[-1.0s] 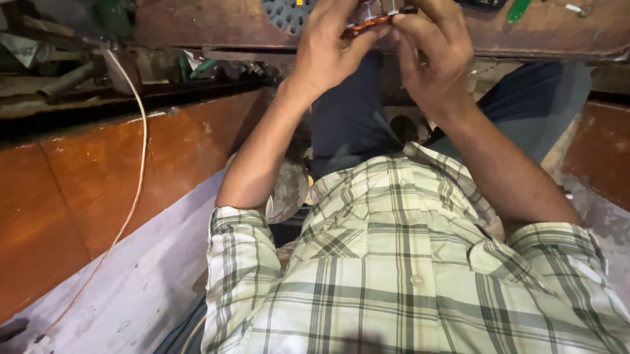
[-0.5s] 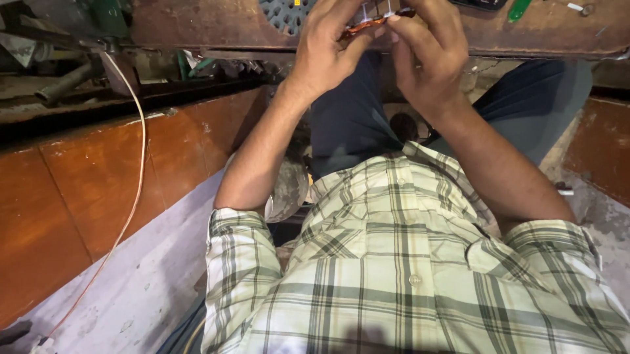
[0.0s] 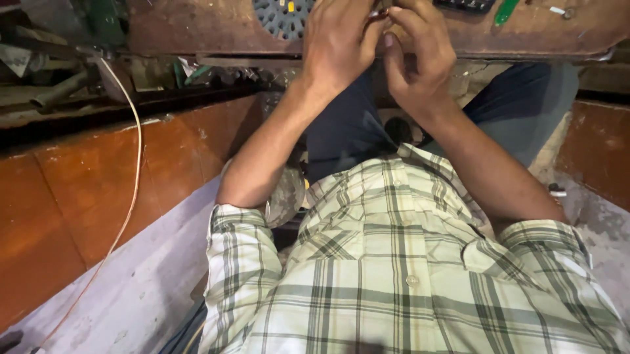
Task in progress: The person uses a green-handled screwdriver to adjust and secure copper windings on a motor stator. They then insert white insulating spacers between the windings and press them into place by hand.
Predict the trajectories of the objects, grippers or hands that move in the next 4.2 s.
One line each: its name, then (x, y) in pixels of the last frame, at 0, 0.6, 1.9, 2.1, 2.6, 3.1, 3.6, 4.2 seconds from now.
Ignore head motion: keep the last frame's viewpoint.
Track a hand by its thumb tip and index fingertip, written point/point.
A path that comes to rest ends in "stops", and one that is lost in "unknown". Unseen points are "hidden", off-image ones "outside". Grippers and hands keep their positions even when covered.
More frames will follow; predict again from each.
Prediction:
motor stator with copper windings: (377, 11) (369, 17) (370, 11) (368, 10) (365, 12) (347, 14) (343, 17) (349, 19)
left hand: (383, 18)/outside (374, 28)/outside (370, 21)/outside (370, 22)/outside (370, 22)/outside (354, 26)/outside (357, 27)/(345, 1) (355, 28)/outside
right hand: (389, 36)/(394, 12) (390, 36)/(393, 17) (389, 43)/(388, 10) (388, 42)/(387, 10) (393, 45)/(385, 13) (376, 54)/(361, 21) (375, 53)/(358, 22) (372, 60)/(358, 29)

